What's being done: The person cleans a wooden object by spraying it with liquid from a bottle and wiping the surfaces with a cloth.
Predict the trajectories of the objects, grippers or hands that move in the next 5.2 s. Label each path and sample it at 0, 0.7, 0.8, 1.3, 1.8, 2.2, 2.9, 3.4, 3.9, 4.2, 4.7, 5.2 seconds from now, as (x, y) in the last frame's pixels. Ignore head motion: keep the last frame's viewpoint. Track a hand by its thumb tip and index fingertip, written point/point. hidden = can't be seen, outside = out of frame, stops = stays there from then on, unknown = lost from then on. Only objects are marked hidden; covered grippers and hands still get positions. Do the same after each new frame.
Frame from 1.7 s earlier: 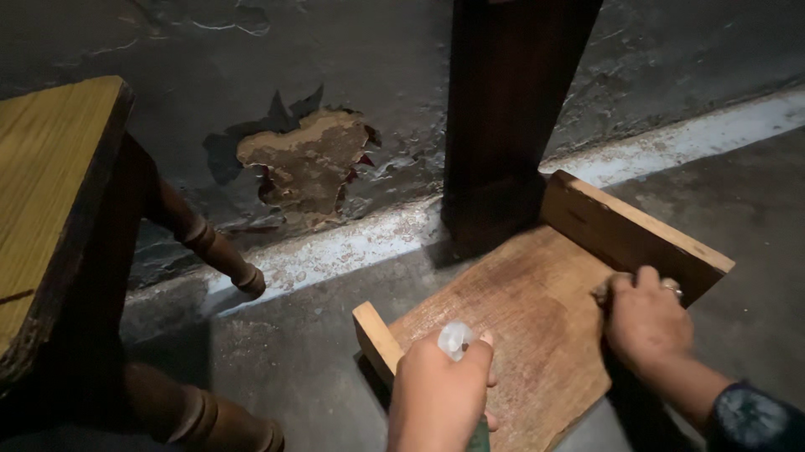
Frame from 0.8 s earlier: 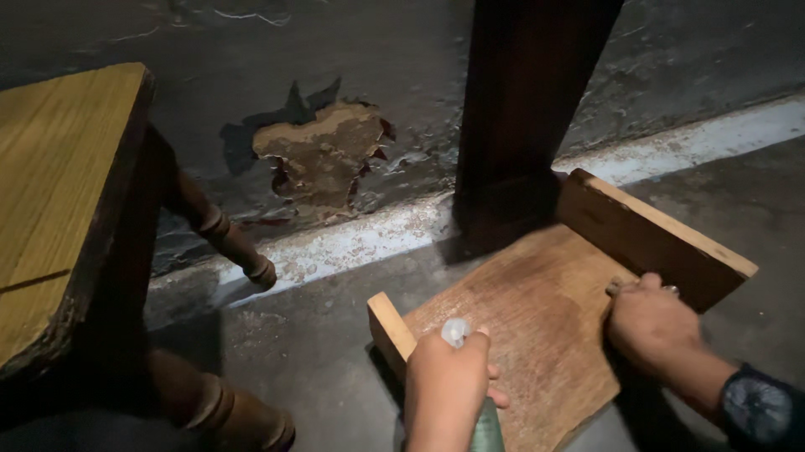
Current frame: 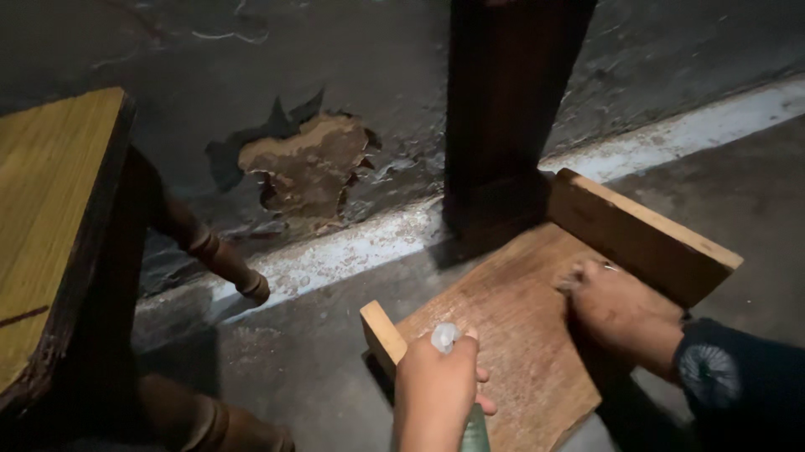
green spray bottle: (467, 412) (588, 376) (602, 374) (570, 354) (500, 354) (461, 356) (470, 346) (469, 348) (477, 350) (477, 352) stops
small grey-brown cloth: (570, 280) (626, 263) (631, 263) (624, 296) (582, 288) (552, 282) (515, 241) (519, 287) (564, 238) (470, 263) (624, 293) (626, 283)
low wooden stool: (528, 320) (526, 301) (530, 303) (518, 313) (543, 318) stops
left hand: (469, 333)/(476, 352) (589, 289)/(591, 316) (595, 285)/(600, 316) (555, 252)/(554, 290) (507, 278)/(504, 286) (462, 275)/(462, 286) (469, 273)/(462, 292) (465, 266)/(459, 286) (469, 271)/(464, 290) (468, 270)/(460, 286) (461, 265)/(454, 284) (467, 268)/(459, 285)
right hand: (577, 290)/(580, 287) (656, 279)/(653, 269) (661, 273)/(645, 267) (669, 299)/(633, 286) (589, 329)/(586, 303) (600, 304)/(555, 273) (548, 260)/(516, 236) (524, 302)/(533, 294) (558, 267)/(554, 241) (496, 322)/(488, 288) (558, 338)/(617, 303) (603, 344)/(624, 295)

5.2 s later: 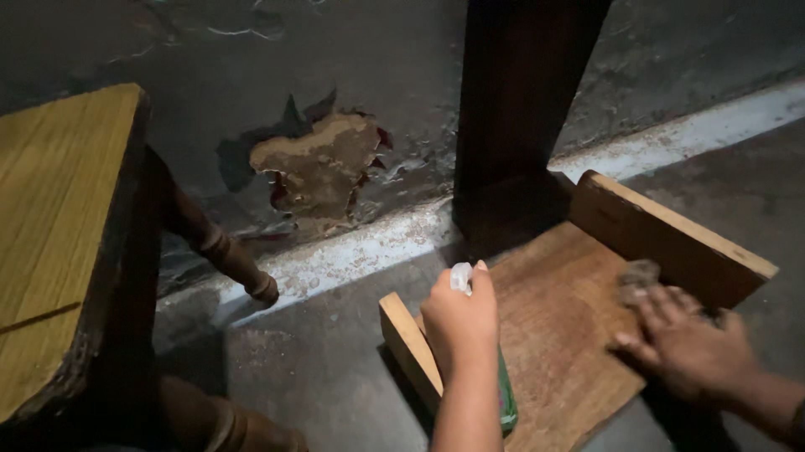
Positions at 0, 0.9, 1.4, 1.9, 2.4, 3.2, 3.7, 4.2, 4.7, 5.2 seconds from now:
green spray bottle: (492, 354) (523, 325) (510, 325) (511, 342) (505, 336) (350, 392) (347, 365) (356, 361) (405, 358) (521, 385)
small grey-brown cloth: (639, 280) (636, 317) (629, 288) (546, 348) (626, 273) (510, 343) (541, 309) (513, 406) (481, 401) (481, 401)
left hand: (480, 261)/(471, 278) (574, 275)/(549, 295) (542, 258)/(521, 280) (531, 256)/(514, 277) (519, 246)/(511, 275) (343, 303)/(339, 313) (365, 323)/(337, 311) (379, 314)/(341, 323) (439, 264)/(375, 314) (551, 334)/(509, 369)
right hand: (615, 342)/(636, 293) (660, 354)/(649, 331) (655, 319)/(637, 292) (558, 360)/(553, 347) (626, 290)/(633, 293) (530, 372)/(510, 333) (590, 328)/(533, 287) (515, 405)/(518, 398) (484, 413)/(472, 327) (505, 427)/(488, 354)

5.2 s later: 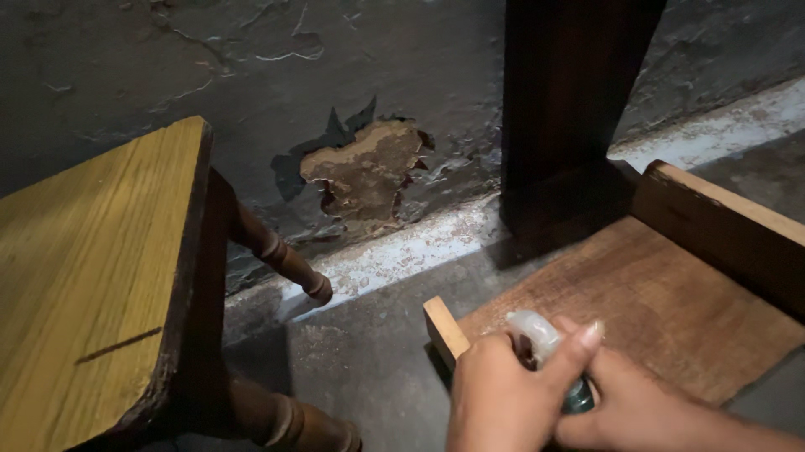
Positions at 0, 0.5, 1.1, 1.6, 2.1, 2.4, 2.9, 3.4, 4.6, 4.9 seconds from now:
green spray bottle: (569, 383) (572, 406) (557, 386) (609, 431) (614, 416) (653, 404) (640, 391) (569, 338) (413, 322) (415, 320)
small grey-brown cloth: (523, 396) (523, 396) (523, 396) (523, 396) (523, 396) (523, 396) (523, 396) (523, 396) (437, 343) (431, 294)
low wooden stool: (629, 326) (629, 326) (626, 324) (625, 326) (615, 324) (617, 310) (592, 323) (602, 314) stops
left hand: (596, 333)/(555, 367) (415, 310)/(421, 334) (434, 319)/(446, 351) (445, 325)/(448, 360) (440, 323)/(441, 358) (448, 309)/(452, 340) (445, 295)/(449, 333) (606, 385)/(570, 324) (430, 304)/(425, 301) (430, 307)/(420, 308)
right hand: (553, 424)/(536, 351) (576, 440)/(562, 384) (540, 414)/(515, 375) outside/(596, 406) outside/(561, 392) (637, 444)/(592, 416) (621, 415)/(587, 378) (536, 284)/(532, 261) (441, 323)/(439, 315) (436, 274)/(428, 268)

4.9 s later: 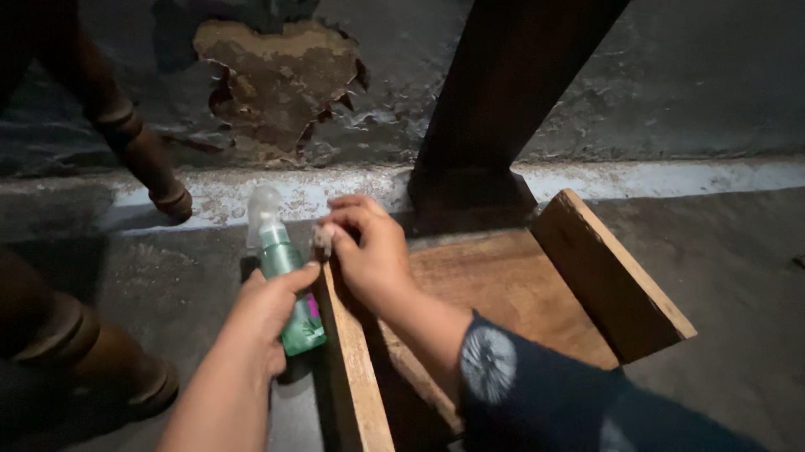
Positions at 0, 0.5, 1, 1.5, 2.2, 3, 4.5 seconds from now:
green spray bottle: (287, 276) (286, 281) (277, 275) (284, 263) (291, 265) (297, 265) (300, 262)
small grey-brown cloth: (323, 240) (351, 376) (326, 332) (421, 394) hidden hidden (422, 447)
low wooden stool: (484, 311) (471, 323) (476, 326) (476, 330) (471, 342) (477, 342) (481, 325)
left hand: (311, 266)/(297, 267) (316, 265)/(310, 267) (314, 259)/(307, 265) (326, 258)/(295, 261) (344, 269)/(297, 264) stops
right hand: (331, 230)/(325, 221) (368, 398)/(351, 349) (351, 349)/(325, 298) (437, 399)/(424, 348) (347, 337)/(336, 292) (385, 400)/(362, 359) (464, 448)/(416, 430)

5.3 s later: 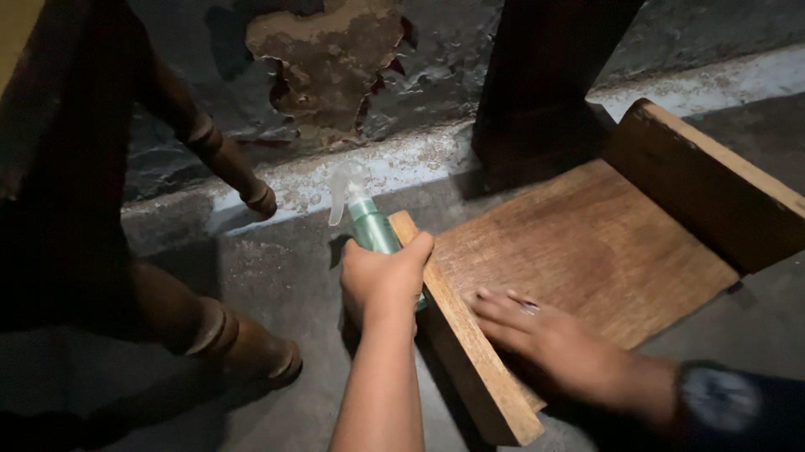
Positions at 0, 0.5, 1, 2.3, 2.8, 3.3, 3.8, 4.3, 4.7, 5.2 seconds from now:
small grey-brown cloth: (539, 261) (544, 210) (539, 318) (529, 194) (552, 281) (493, 216) (575, 255) (570, 256) (565, 256) (567, 267)
low wooden stool: (579, 266) (570, 273) (574, 273) (559, 271) (551, 267) (560, 266) stops
right hand: (523, 337)/(473, 310) (582, 240)/(550, 197) (599, 345)/(540, 316) (563, 249)/(538, 198) (623, 282)/(556, 280) (559, 252)/(494, 208) (637, 266)/(574, 256) (478, 304)/(436, 279) (607, 286)/(558, 258) (608, 246)/(590, 223)

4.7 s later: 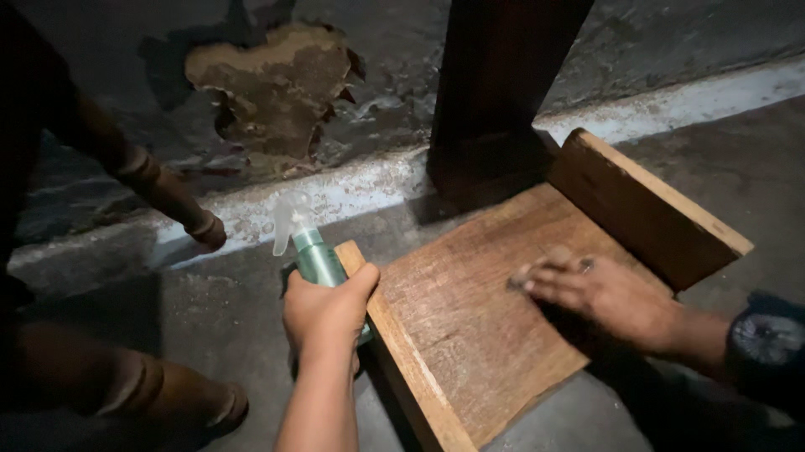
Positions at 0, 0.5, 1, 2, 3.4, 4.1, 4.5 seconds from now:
green spray bottle: (320, 266) (318, 270) (316, 276) (302, 271) (307, 263) (307, 270) (309, 270)
small grey-brown cloth: (522, 281) (525, 291) (474, 327) (568, 272) (445, 290) (480, 282) (499, 277)
left hand: (370, 274)/(332, 279) (369, 276)/(328, 282) (384, 277)/(320, 289) (360, 274)/(284, 272) stops
right hand: (563, 310)/(515, 284) (561, 270)/(544, 248) (475, 361)/(459, 310) (567, 266)/(571, 233) (461, 316)/(445, 275) (436, 394)/(406, 355) (505, 277)/(486, 236)

